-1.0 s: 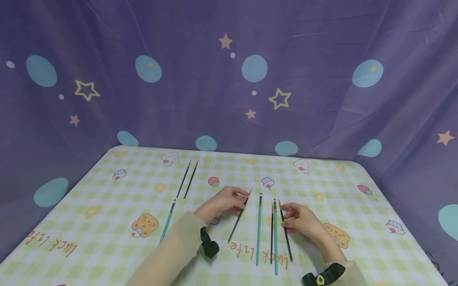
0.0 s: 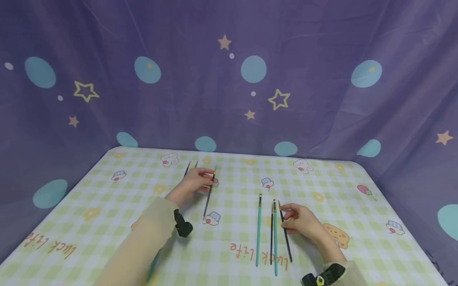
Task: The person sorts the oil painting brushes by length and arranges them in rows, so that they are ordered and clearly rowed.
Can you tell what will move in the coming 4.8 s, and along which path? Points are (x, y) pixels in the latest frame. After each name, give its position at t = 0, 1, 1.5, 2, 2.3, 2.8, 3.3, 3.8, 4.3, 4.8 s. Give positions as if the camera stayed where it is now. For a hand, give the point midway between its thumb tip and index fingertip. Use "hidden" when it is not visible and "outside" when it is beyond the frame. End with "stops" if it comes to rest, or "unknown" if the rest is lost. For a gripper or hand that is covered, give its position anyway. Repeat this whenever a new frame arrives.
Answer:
short black paintbrush: (210, 192) (252, 196) (252, 196) (252, 196) (247, 196) (243, 197) (237, 195) (222, 187) (207, 183) (199, 179)
left hand: (208, 177) (227, 185) (241, 183) (244, 188) (241, 188) (240, 187) (235, 183) (219, 176) (205, 171) (196, 168)

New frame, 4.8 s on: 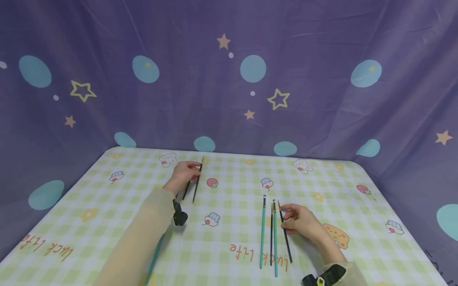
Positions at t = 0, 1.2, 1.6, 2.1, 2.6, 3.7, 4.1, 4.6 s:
left hand: (195, 168) (195, 171) (195, 173) (196, 173) (192, 170) (232, 201) (249, 214) (261, 220)

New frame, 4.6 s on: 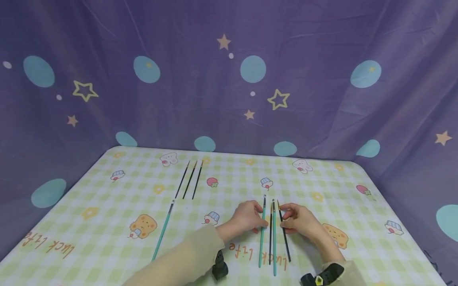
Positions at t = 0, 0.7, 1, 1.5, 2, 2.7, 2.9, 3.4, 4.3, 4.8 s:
long teal paintbrush: (263, 230) (260, 231) (258, 232) (255, 229) (251, 228) (229, 227) (221, 227) (205, 228) (175, 237) (171, 241)
left hand: (260, 219) (259, 219) (258, 220) (255, 218) (251, 217) (230, 211) (222, 210) (205, 211) (175, 222) (170, 226)

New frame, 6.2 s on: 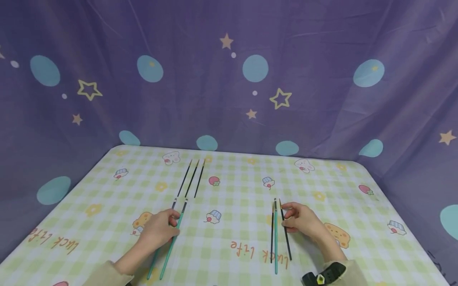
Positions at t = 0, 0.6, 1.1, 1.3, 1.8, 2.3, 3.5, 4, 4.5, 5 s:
long teal paintbrush: (174, 238) (174, 238) (167, 260) stops
short black paintbrush: (272, 232) (272, 232) (272, 232) (272, 232) (272, 232) (272, 232) (269, 230) (267, 228) (265, 226) (258, 219)
left hand: (173, 224) (177, 219) (205, 214) (216, 213) (247, 219) (266, 222) (267, 223) (265, 223) (265, 220) (256, 210)

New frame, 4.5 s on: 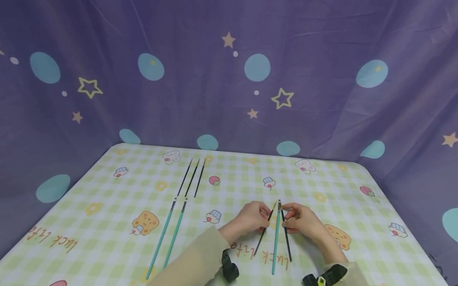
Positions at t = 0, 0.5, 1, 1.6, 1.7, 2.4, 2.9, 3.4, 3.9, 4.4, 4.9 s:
short black paintbrush: (266, 227) (259, 220) (233, 200) (216, 189) (215, 185) (206, 179) stops
left hand: (265, 221) (256, 211) (230, 190) (213, 179) (211, 177) (201, 173) (202, 174) (202, 175) (201, 174) (214, 184) (247, 210)

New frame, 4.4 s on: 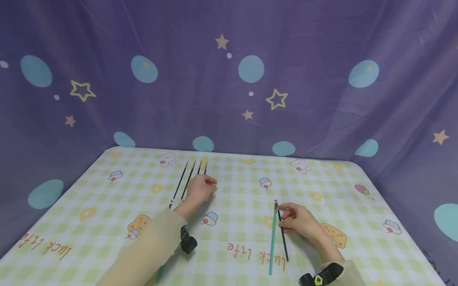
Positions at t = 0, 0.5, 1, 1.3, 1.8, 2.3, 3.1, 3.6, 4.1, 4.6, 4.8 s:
long teal paintbrush: (273, 237) (273, 237) (273, 237) (273, 237) (270, 236) (268, 236) (262, 234) (237, 224) (217, 228) (197, 231) (190, 234)
left hand: (211, 186) (244, 211) (265, 227) (269, 228) (266, 228) (266, 227) (260, 225) (236, 212) (215, 216) (194, 220) (187, 223)

